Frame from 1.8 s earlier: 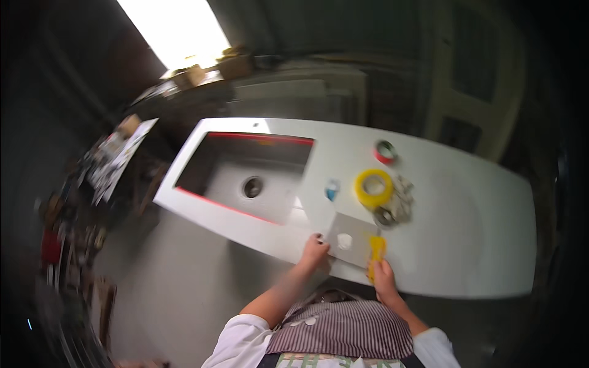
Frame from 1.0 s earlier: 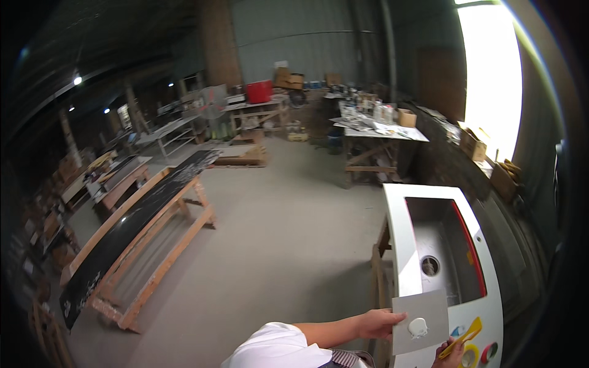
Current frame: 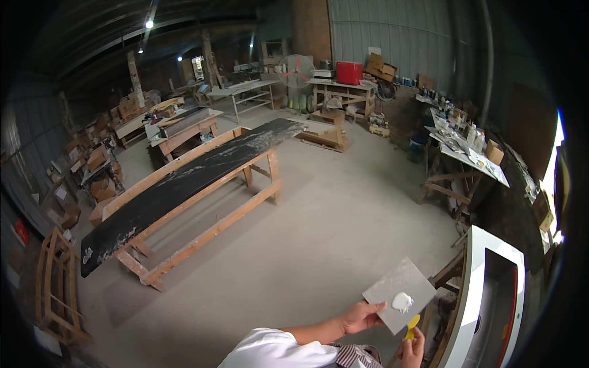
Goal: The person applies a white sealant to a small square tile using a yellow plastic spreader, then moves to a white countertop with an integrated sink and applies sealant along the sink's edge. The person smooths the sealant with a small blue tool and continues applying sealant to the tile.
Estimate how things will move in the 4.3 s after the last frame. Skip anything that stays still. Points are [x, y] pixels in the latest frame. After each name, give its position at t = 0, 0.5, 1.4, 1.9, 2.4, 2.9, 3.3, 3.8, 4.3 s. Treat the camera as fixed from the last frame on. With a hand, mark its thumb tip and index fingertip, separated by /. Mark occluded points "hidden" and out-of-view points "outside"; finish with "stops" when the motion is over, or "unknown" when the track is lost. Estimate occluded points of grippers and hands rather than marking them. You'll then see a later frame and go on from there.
gray square tile: [399, 295] [377, 276] [371, 297] [373, 296] [376, 299] [377, 294] [375, 296] [370, 294] [378, 297]
wide yellow plastic spreader: [411, 328] [387, 318] [384, 315] [392, 294] [395, 302] [398, 312] [377, 319] [384, 319] [390, 308]
left hand: [384, 302]/[392, 298] [355, 300]/[365, 284] [337, 319]/[350, 306] [343, 311]/[358, 301] [348, 314]/[358, 310] [353, 311]/[357, 312] [346, 320]/[354, 313] [345, 318]/[353, 309] [352, 311]/[362, 308]
right hand: [407, 340]/[411, 330] [391, 327]/[386, 328] [386, 323]/[382, 324] [399, 313]/[401, 300] [400, 322]/[403, 307] [399, 327]/[399, 320] [383, 326]/[374, 327] [389, 327]/[380, 327] [392, 326]/[395, 312]

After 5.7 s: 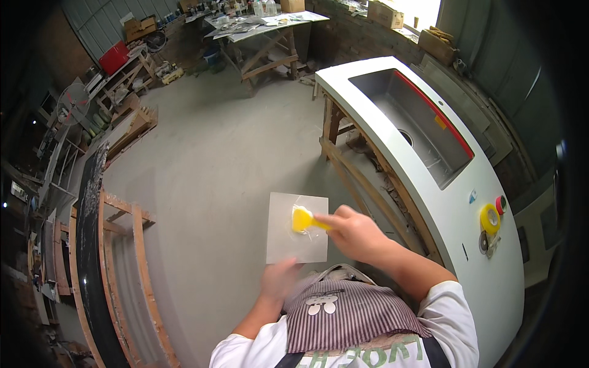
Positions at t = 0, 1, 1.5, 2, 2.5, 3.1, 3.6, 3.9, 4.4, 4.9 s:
gray square tile: [297, 228] [372, 235] [427, 240] [440, 241] [449, 239] stops
wide yellow plastic spreader: [310, 221] [391, 226] [434, 247] [452, 243] [452, 242] [458, 250] stops
narrow orange-yellow plastic tool: hidden hidden [420, 272] [426, 272] [419, 256] [426, 254] [467, 264] [470, 263] [477, 264] [477, 264]
left hand: [291, 261]/[291, 244] [351, 257]/[357, 246] [410, 251]/[415, 247] [424, 250]/[422, 256] [419, 261]/[414, 260] [389, 255]/[388, 249] [301, 292]/[297, 287] [306, 289]/[302, 284] [302, 290]/[297, 285] [281, 281]/[278, 277]
right hand: [337, 236]/[324, 223] [410, 226]/[403, 226] [440, 262]/[437, 252] [455, 256]/[455, 247] [454, 257]/[455, 248] [427, 264]/[421, 261] [464, 274]/[466, 268] [466, 275]/[472, 269] [462, 272]/[467, 265] [466, 270]/[469, 262]

